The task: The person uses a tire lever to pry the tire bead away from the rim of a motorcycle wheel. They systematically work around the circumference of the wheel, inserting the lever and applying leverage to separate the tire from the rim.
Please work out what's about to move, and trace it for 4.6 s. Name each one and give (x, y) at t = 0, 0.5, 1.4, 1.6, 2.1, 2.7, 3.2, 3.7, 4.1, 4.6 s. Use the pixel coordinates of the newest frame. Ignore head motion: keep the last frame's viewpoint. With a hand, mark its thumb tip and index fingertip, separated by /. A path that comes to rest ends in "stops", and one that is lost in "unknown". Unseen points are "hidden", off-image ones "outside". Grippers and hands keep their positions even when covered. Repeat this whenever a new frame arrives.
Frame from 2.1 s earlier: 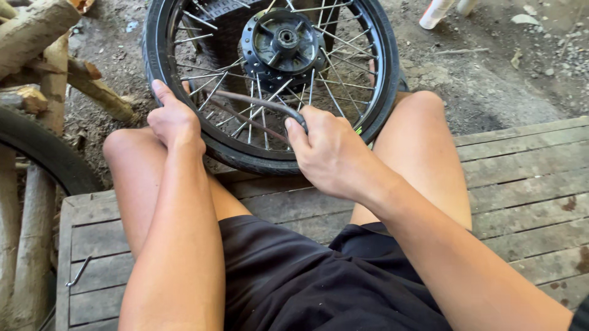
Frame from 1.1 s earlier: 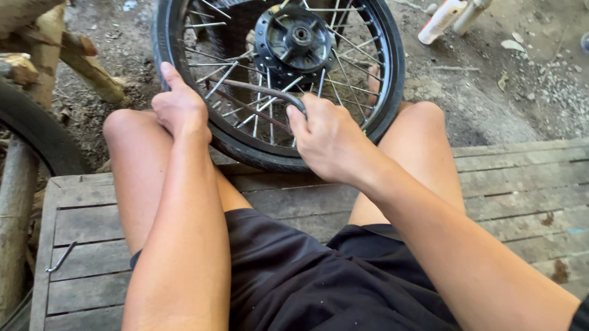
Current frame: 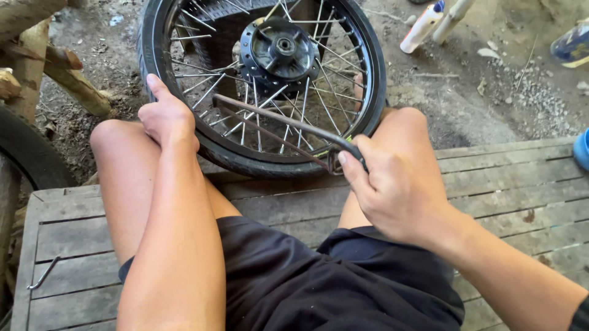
rusty hacksaw with black handle: (287, 134) (212, 101) (216, 104) (222, 104) (260, 119) (266, 118) (221, 100) (270, 115) (233, 105) (268, 112)
left hand: (150, 71)/(166, 108) (143, 78)/(154, 90) (143, 79)/(149, 90) (142, 76)/(150, 86) (141, 78)/(153, 92) (149, 75)/(162, 96) (146, 81)/(150, 93) (150, 75)/(160, 91) (145, 82)/(147, 88) (147, 76)/(154, 86)
right hand: (340, 156)/(351, 164) (232, 99)/(243, 106) (235, 98)/(251, 113) (249, 101)/(261, 118) (303, 132)/(315, 145) (303, 132)/(316, 142) (233, 92)/(247, 103) (313, 121)/(330, 138) (267, 105)/(282, 120) (310, 115)/(332, 141)

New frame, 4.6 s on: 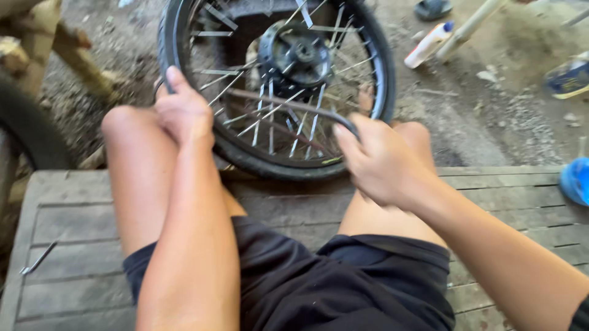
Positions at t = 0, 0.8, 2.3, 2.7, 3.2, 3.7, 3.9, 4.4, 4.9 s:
rusty hacksaw with black handle: (294, 120) (259, 108) (232, 95) (292, 119) (235, 95) (315, 132) (278, 116) (281, 116) (248, 103)
right hand: (336, 128)/(354, 155) (291, 111)/(300, 129) (243, 89)/(256, 105) (338, 133)/(352, 155) (249, 90)/(261, 114) (373, 148)/(382, 171) (330, 137)/(345, 152) (316, 129)/(329, 140) (257, 101)/(270, 114)

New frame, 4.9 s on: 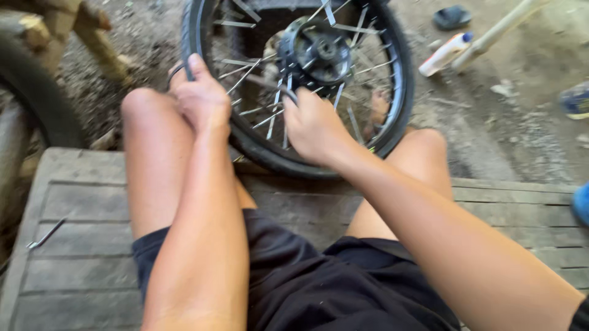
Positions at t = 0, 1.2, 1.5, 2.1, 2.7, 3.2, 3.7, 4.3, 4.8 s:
rusty hacksaw with black handle: (271, 95) (335, 128) (260, 86) (326, 120) (309, 109) (259, 87) (330, 128) (273, 95) (286, 105)
left hand: (191, 52)/(190, 61) (197, 53)/(196, 63) (189, 56)/(201, 85) (193, 55)/(197, 71) (198, 55)/(199, 68) (191, 57)/(198, 72) (200, 53)/(207, 75) (193, 50)/(196, 62) (194, 54)/(203, 73)
right hand: (282, 93)/(292, 107) (397, 166)/(404, 187) (270, 86)/(283, 110) (386, 147)/(389, 168) (346, 128)/(361, 145) (273, 86)/(282, 111) (384, 152)/(389, 175) (296, 94)/(304, 117) (317, 116)/(325, 134)

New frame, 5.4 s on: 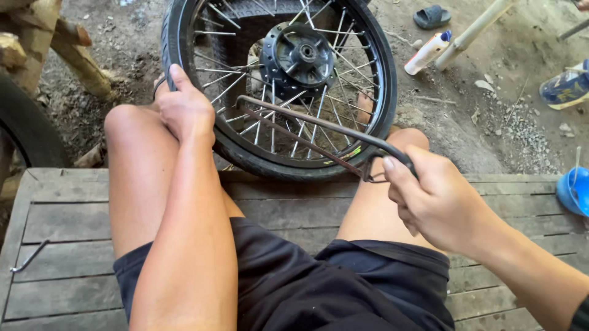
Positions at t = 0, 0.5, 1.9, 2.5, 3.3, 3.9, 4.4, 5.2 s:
rusty hacksaw with black handle: (322, 136) (245, 94) (271, 108) (312, 118) (310, 120) (250, 97) (289, 107) (314, 117)
left hand: (172, 62)/(171, 71) (168, 66)/(178, 77) (168, 63)/(184, 97) (176, 64)/(189, 97) (173, 62)/(189, 98) (170, 58)/(184, 95) (171, 63)/(186, 97) (175, 64)/(180, 93)
right hand: (383, 162)/(385, 184) (256, 90)/(268, 115) (307, 117)/(317, 142) (367, 127)/(358, 148) (371, 131)/(385, 156) (262, 90)/(277, 117) (340, 117)/(352, 140) (371, 125)/(373, 148)

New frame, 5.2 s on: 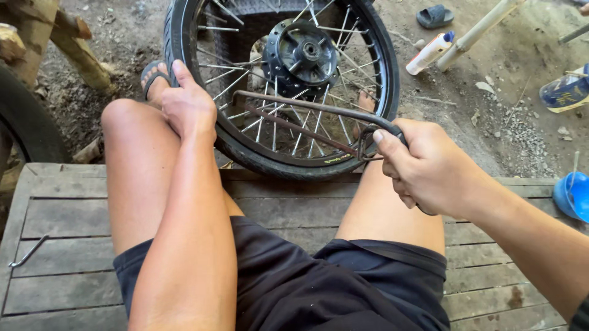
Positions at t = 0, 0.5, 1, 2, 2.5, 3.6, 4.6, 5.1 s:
black spoked motorcycle wheel with tire: (295, 57) (293, 62) (295, 54) (303, 56) (311, 57) (292, 64) (301, 58) (301, 58)
rusty hacksaw with black handle: (318, 120) (271, 108) (290, 114) (284, 84) (377, 117) (324, 99) (303, 101) (310, 117)
left hand: (180, 61)/(183, 90) (171, 60)/(160, 67) (174, 59)/(159, 67) (182, 62)/(174, 72) (199, 69)/(204, 96) (174, 10)/(174, 33) (203, 68)/(150, 55) (202, 73)/(145, 57)
right hand: (374, 129)/(375, 152) (294, 102)/(307, 126) (340, 130)/(353, 154) (306, 71)/(318, 96) (431, 147)/(428, 168) (350, 146)/(350, 150) (337, 139)/(337, 154) (348, 163)/(343, 183)

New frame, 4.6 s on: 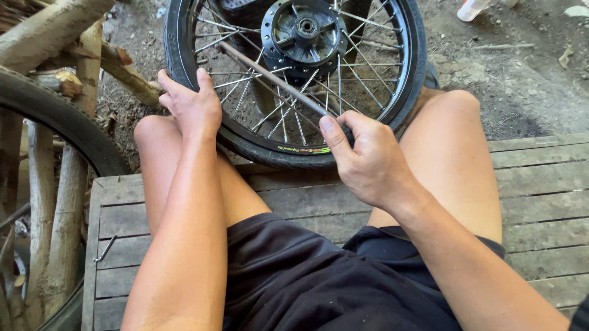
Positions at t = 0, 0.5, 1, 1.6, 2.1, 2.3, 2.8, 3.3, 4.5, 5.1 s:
rusty hacksaw with black handle: (281, 87) (289, 103) (281, 101) (278, 99) (278, 100) (279, 99) (276, 99) (278, 98) (274, 107) (267, 115)
left hand: (203, 71)/(157, 70) (203, 76)/(153, 73) (179, 76)/(171, 86) (178, 75)/(173, 85) (178, 76)/(174, 85) (178, 75)/(175, 84) (177, 75)/(178, 85) (174, 67)/(190, 95) (194, 85)/(202, 95) (215, 85)/(198, 90)
right hand: (322, 123)/(331, 137) (336, 147)/(340, 168) (323, 138)/(330, 161) (318, 136)/(322, 158) (318, 135)/(322, 158) (319, 135)/(323, 158) (317, 136)/(321, 157) (320, 134)/(322, 155) (316, 140)/(321, 162) (305, 150)/(314, 168)

